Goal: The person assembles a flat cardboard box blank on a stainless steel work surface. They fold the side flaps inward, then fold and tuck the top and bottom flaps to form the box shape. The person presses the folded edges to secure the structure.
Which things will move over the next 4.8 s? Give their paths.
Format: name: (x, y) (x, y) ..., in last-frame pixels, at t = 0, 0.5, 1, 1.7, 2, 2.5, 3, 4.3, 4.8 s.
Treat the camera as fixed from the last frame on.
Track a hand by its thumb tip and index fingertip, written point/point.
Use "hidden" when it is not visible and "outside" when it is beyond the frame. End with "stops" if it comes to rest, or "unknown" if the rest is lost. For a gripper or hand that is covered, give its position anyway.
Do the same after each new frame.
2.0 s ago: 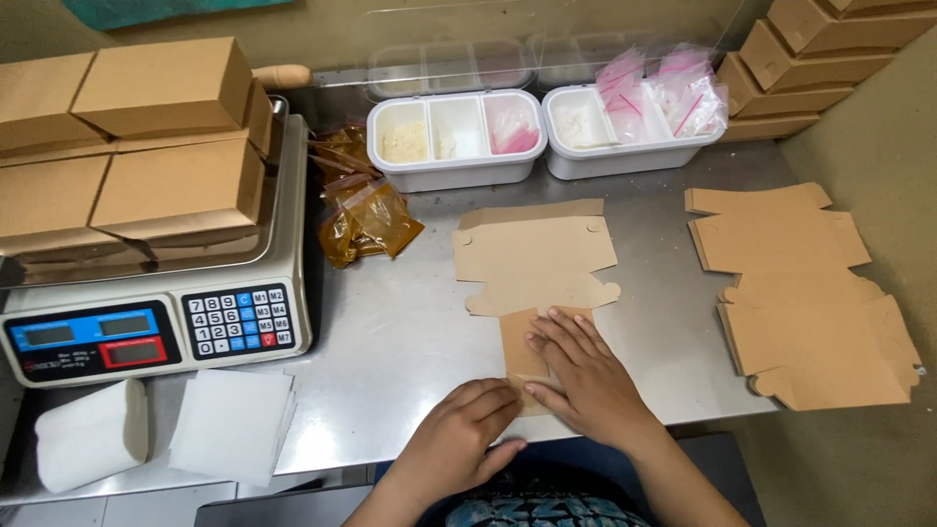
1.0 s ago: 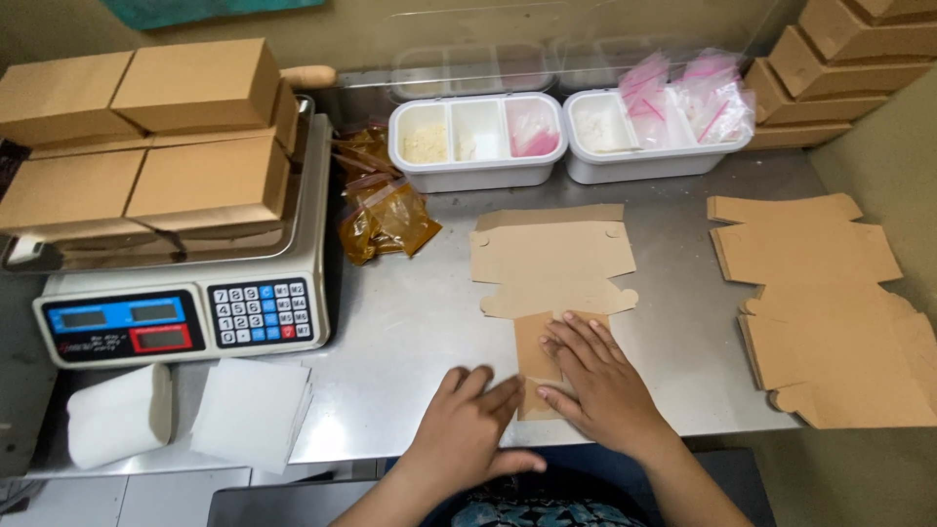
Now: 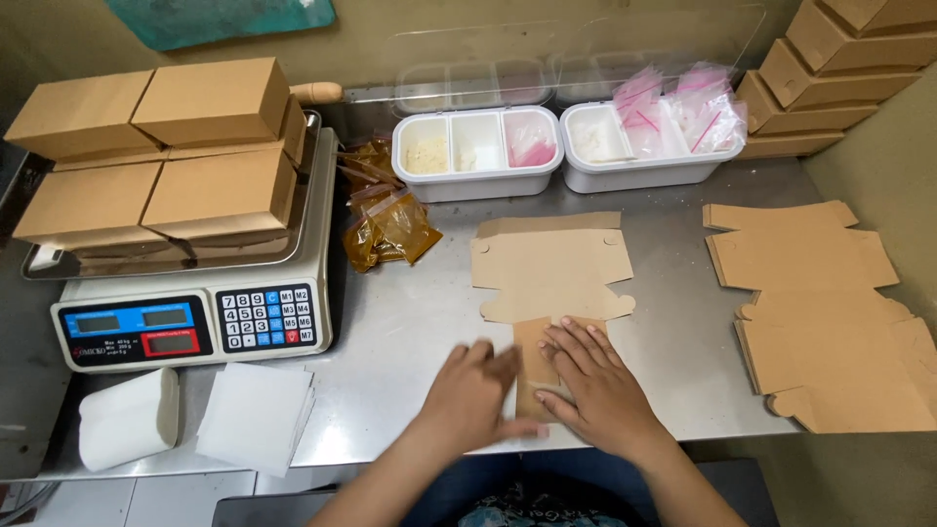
left hand: (546, 434)/(515, 358) (549, 415)/(515, 342) (546, 492)/(520, 406) (548, 476)/(519, 392) (549, 409)/(516, 340) (541, 418)/(517, 353) (551, 498)/(520, 419) (609, 398)/(596, 325) (611, 395)/(601, 312)
right hand: (538, 394)/(539, 343) (537, 396)/(538, 343) (539, 395)/(540, 348) (540, 393)/(540, 343) (539, 399)/(540, 345) (538, 397)/(545, 357) (538, 399)/(543, 355) (672, 319)/(683, 291) (609, 326)/(624, 280)

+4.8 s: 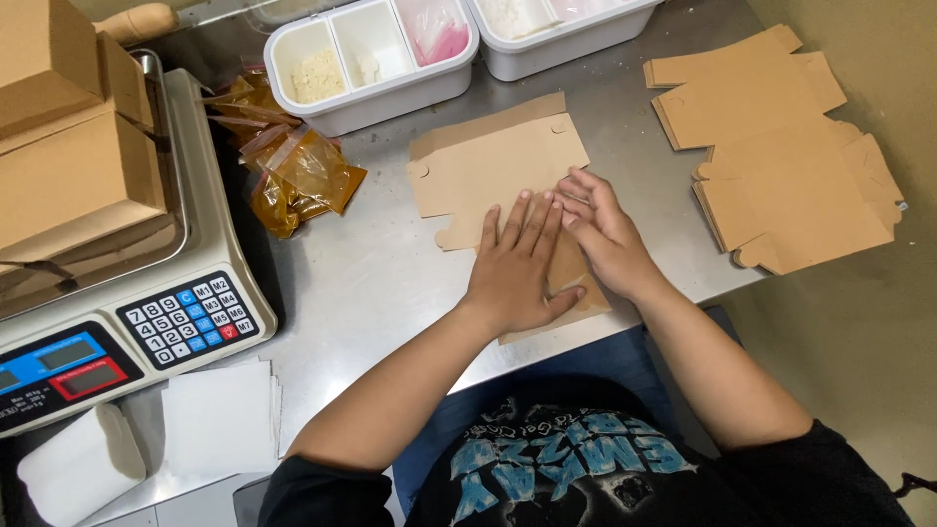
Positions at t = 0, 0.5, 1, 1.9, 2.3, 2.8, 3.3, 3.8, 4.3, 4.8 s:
right hand: (568, 222)/(574, 168) (584, 296)/(591, 292) (560, 193)/(567, 197) (583, 250)/(594, 252) (566, 230)/(582, 231) (605, 324)/(622, 328) (586, 264)/(595, 265) (559, 195)/(574, 205) (582, 284)/(601, 290) (597, 312)/(611, 313)

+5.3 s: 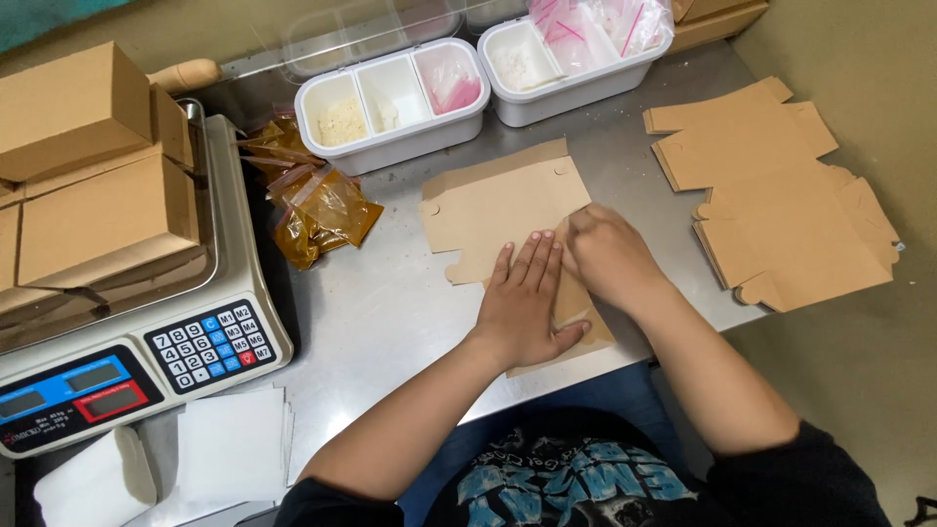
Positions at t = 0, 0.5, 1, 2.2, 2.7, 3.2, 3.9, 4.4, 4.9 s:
left hand: (590, 327)/(558, 250) (589, 326)/(558, 250) (589, 325)/(558, 249) (589, 325)/(559, 249) (513, 306)/(493, 256) (518, 353)/(498, 310) (522, 350)/(486, 273) (520, 387)/(514, 339) (511, 300)/(475, 258)
right hand: (570, 244)/(584, 249) (598, 323)/(610, 325) (599, 329)/(613, 334) (569, 252)/(583, 253) (559, 276)/(561, 235) (511, 333)/(507, 269) (512, 344)/(501, 265) (511, 340)/(491, 264) (513, 340)/(492, 264)

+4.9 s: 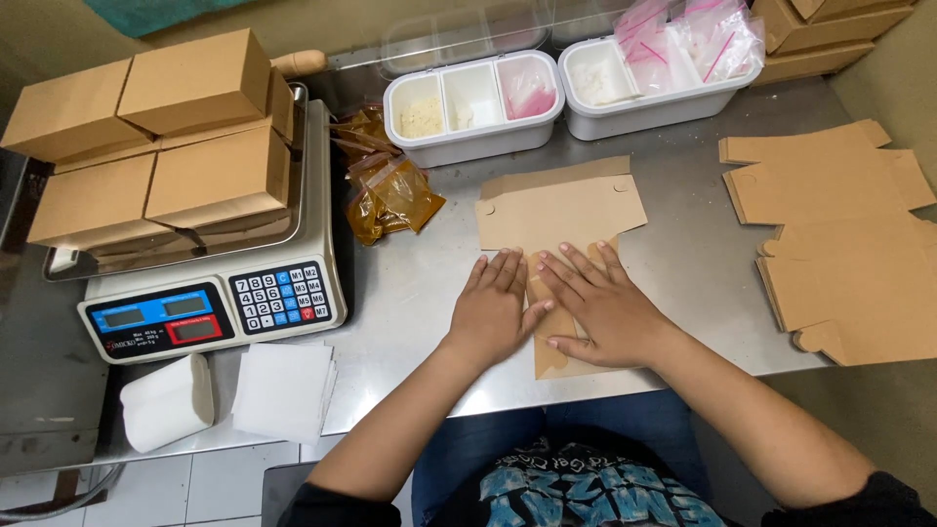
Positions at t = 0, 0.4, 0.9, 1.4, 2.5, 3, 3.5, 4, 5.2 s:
left hand: (551, 303)/(523, 259) (559, 435)/(541, 371) (554, 360)/(533, 315) (541, 299)/(521, 264) (568, 432)/(548, 374) (562, 357)/(536, 311) (552, 302)/(523, 269) (575, 423)/(545, 363) (573, 409)/(543, 347)

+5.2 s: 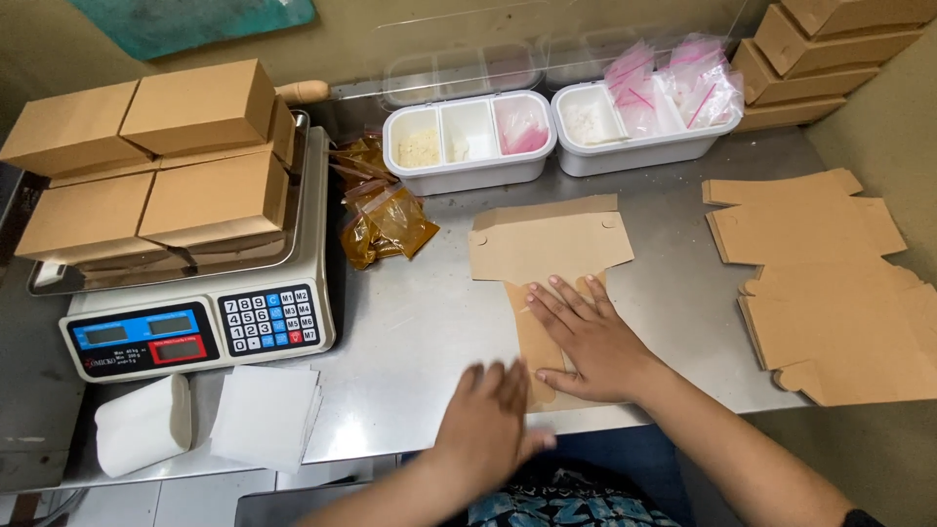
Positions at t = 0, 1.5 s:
left hand: (556, 441)/(528, 377) (543, 343)/(510, 279)

